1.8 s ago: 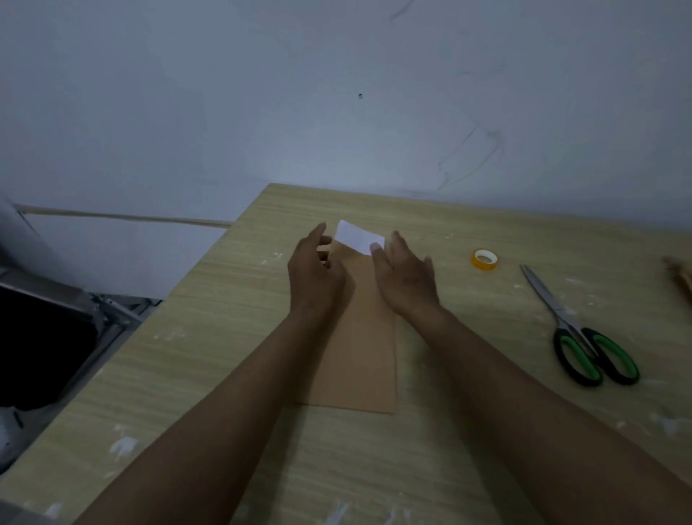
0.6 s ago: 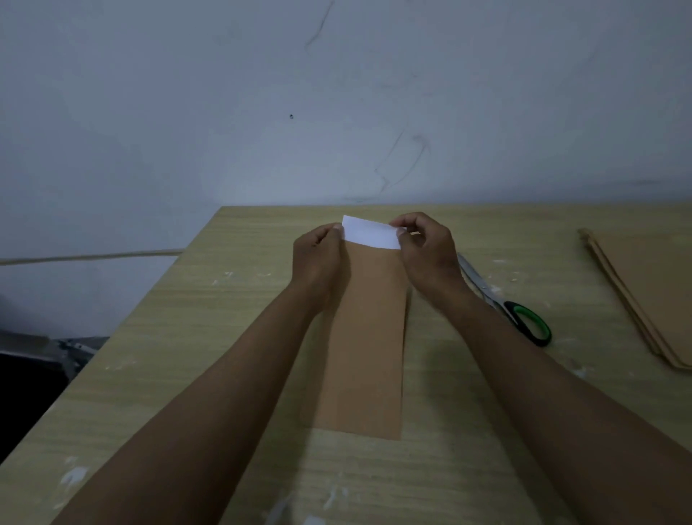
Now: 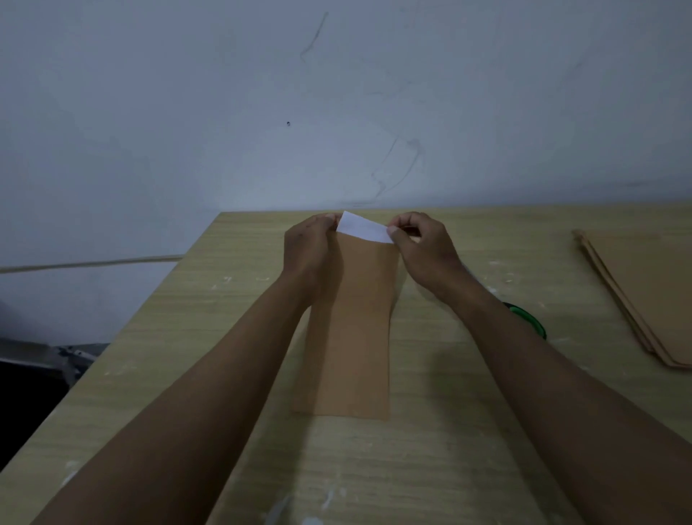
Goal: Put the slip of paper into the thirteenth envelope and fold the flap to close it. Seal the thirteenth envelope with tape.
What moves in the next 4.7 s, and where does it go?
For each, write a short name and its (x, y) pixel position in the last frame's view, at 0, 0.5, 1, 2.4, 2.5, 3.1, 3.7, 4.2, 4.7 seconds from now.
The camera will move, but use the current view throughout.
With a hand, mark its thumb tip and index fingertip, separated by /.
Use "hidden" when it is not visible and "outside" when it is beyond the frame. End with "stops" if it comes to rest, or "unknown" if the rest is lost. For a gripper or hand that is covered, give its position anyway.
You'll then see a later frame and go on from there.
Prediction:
brown envelope with white-lined flap: (353, 316) (341, 312) (340, 302) (375, 351) (376, 353) (388, 367) (387, 371) stops
small yellow tape roll: (417, 254) (417, 254) (417, 254) (417, 254) (417, 254) (417, 254) (417, 254) (414, 255) (402, 240)
left hand: (334, 221)/(347, 219) (331, 209)/(347, 206) (330, 198)/(349, 200) (348, 270)/(354, 261) (348, 276)/(356, 269) (373, 301)/(374, 299) (375, 279)/(362, 284) (388, 264)/(383, 252) (388, 248)/(382, 236)
right hand: (390, 228)/(387, 230) (368, 224)/(368, 237) (362, 217)/(361, 228) (382, 265)/(373, 263) (388, 273)/(374, 267) (387, 295)/(379, 294) (418, 274)/(415, 268) (407, 253)/(412, 254) (407, 237)/(400, 221)

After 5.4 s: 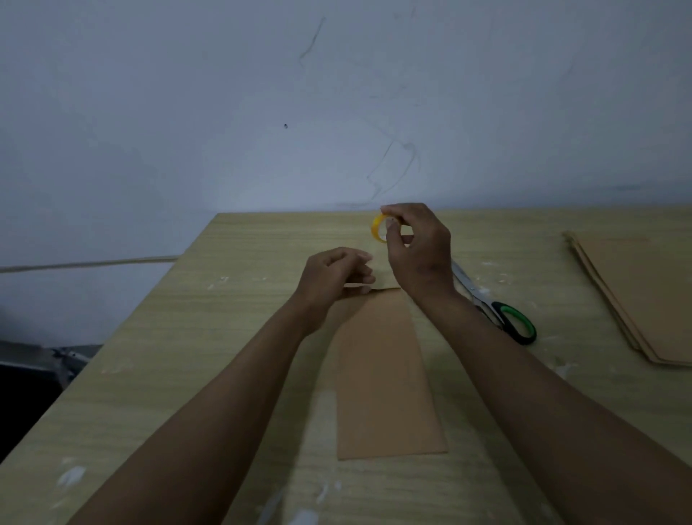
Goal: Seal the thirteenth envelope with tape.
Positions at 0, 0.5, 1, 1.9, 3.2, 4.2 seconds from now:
small yellow tape roll: (384, 227) (391, 251) (379, 233) (379, 262) (378, 284) (389, 284)
left hand: (361, 261)/(370, 263) (348, 269)/(353, 270) (350, 267)/(378, 272) (341, 278)/(341, 277) (348, 292)/(336, 286) (369, 310)/(356, 298)
right hand: (394, 220)/(384, 209) (396, 244)/(389, 234) (384, 226)/(379, 218) (385, 259)/(379, 247) (384, 278)/(373, 267) (400, 284)/(383, 272)

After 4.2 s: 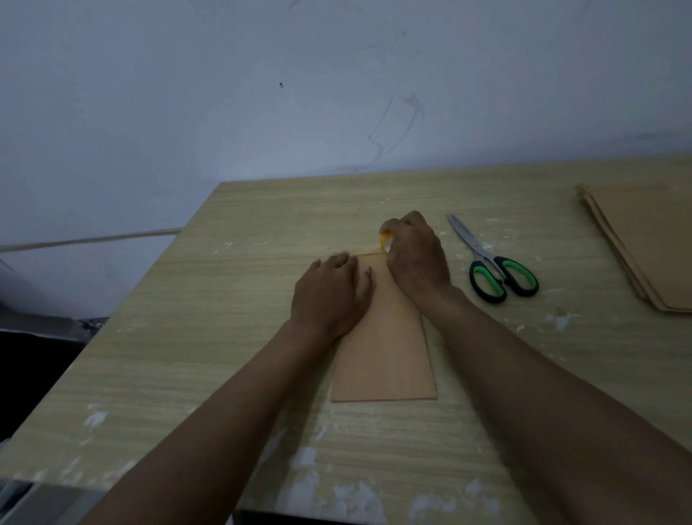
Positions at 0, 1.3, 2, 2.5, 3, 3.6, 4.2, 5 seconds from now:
brown envelope with white-lined flap: (381, 324) (384, 332) (389, 332) (392, 332) (393, 333) (394, 333) (394, 330) (386, 327)
small yellow tape roll: (389, 242) (421, 235) (423, 236) (429, 238) (428, 232) (437, 230) (451, 228) (418, 223)
left hand: (368, 268)/(356, 258) (387, 265)/(374, 254) (396, 267)/(385, 250) (402, 266)/(393, 242) (409, 264)/(392, 261) (411, 262)/(400, 250) (412, 260)/(405, 248) (417, 219)/(417, 206)
right hand: (401, 242)/(383, 231) (431, 234)/(414, 218) (433, 230)/(420, 215) (438, 238)/(428, 212) (441, 227)/(430, 213) (451, 230)/(432, 217) (465, 232)/(444, 218) (436, 225)/(421, 201)

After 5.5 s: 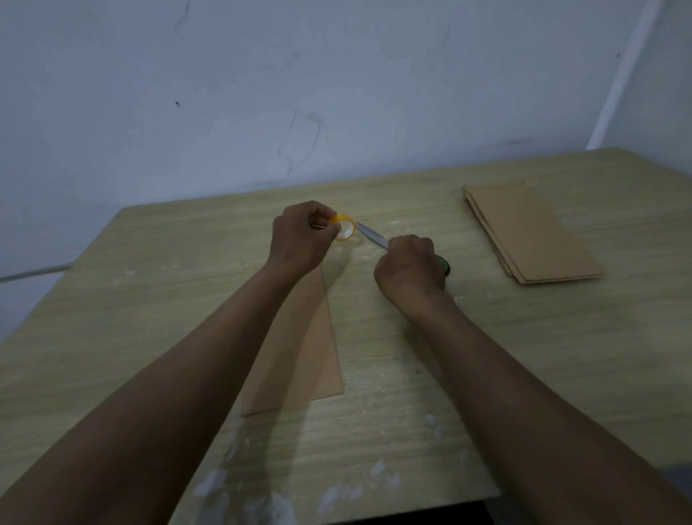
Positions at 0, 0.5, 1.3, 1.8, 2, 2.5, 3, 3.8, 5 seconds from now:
small yellow tape roll: (342, 227) (329, 223) (321, 220) (322, 218) (321, 219) (318, 219) (310, 212) (313, 223) (292, 209)
scissors with green and black handles: (400, 253) (395, 257) (372, 278) (346, 279) (330, 278) (330, 275) (340, 267) (365, 257) (366, 261)
left hand: (337, 226)/(336, 219) (325, 221)/(323, 216) (317, 218)/(310, 214) (316, 217)/(310, 213) (316, 218)/(310, 214) (312, 218)/(306, 215) (303, 209)/(297, 209) (308, 221)/(303, 220) (286, 232)/(284, 224)
right hand: (394, 255)/(394, 249) (393, 267)/(394, 240) (367, 286)/(387, 284) (335, 296)/(356, 280) (325, 302)/(341, 272) (328, 298)/(336, 270) (335, 281)/(341, 256) (338, 250)/(338, 235) (297, 207)/(293, 207)

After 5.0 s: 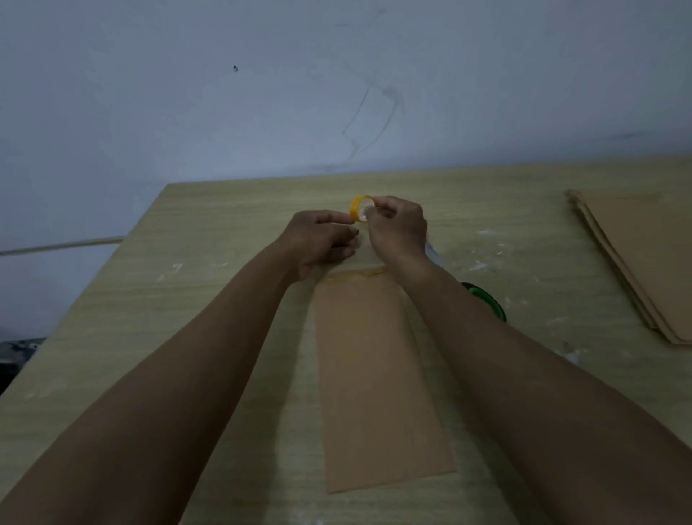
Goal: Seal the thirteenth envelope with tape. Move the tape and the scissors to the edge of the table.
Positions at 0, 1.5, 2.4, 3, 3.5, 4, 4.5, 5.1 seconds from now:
brown envelope with white-lined flap: (374, 370) (393, 378) (430, 294) (640, 275) (659, 270) (657, 271) (673, 266) (673, 266)
small yellow tape roll: (363, 209) (363, 230) stops
left hand: (354, 236)/(352, 226) (354, 282)/(347, 275) (390, 197)/(348, 185) (581, 230)/(568, 211) (628, 244)/(596, 229) (615, 225)/(591, 200) (448, 247)/(437, 234) (381, 239)/(372, 227)
right hand: (370, 206)/(364, 205) (371, 278)/(376, 253) (458, 219)/(463, 197) (667, 242)/(689, 195) (691, 242)/outside (646, 222)/(646, 196) (461, 248)/(464, 236) (431, 315)/(459, 286)

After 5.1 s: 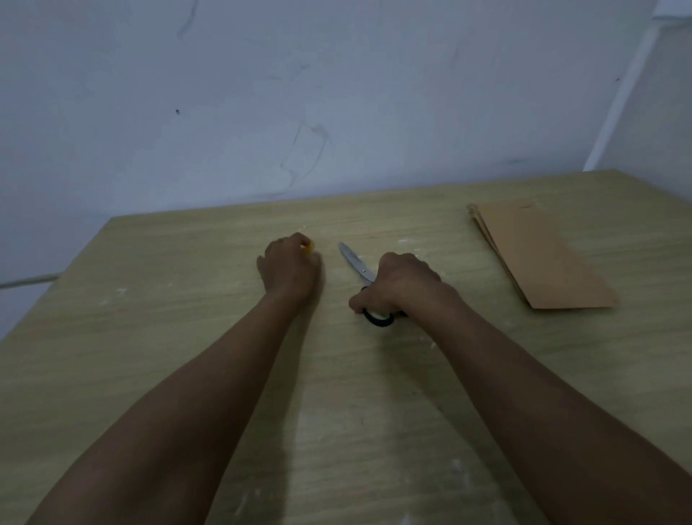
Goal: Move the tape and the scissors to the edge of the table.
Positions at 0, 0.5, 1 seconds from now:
small yellow tape roll: (305, 248) (308, 222) (329, 204)
scissors with green and black handles: (375, 283) (368, 240) (370, 208)
left hand: (316, 251)/(308, 242) (311, 227)/(309, 216) (327, 204)/(329, 197)
right hand: (357, 308)/(380, 283) (341, 248)/(376, 232) (352, 217)/(371, 212)

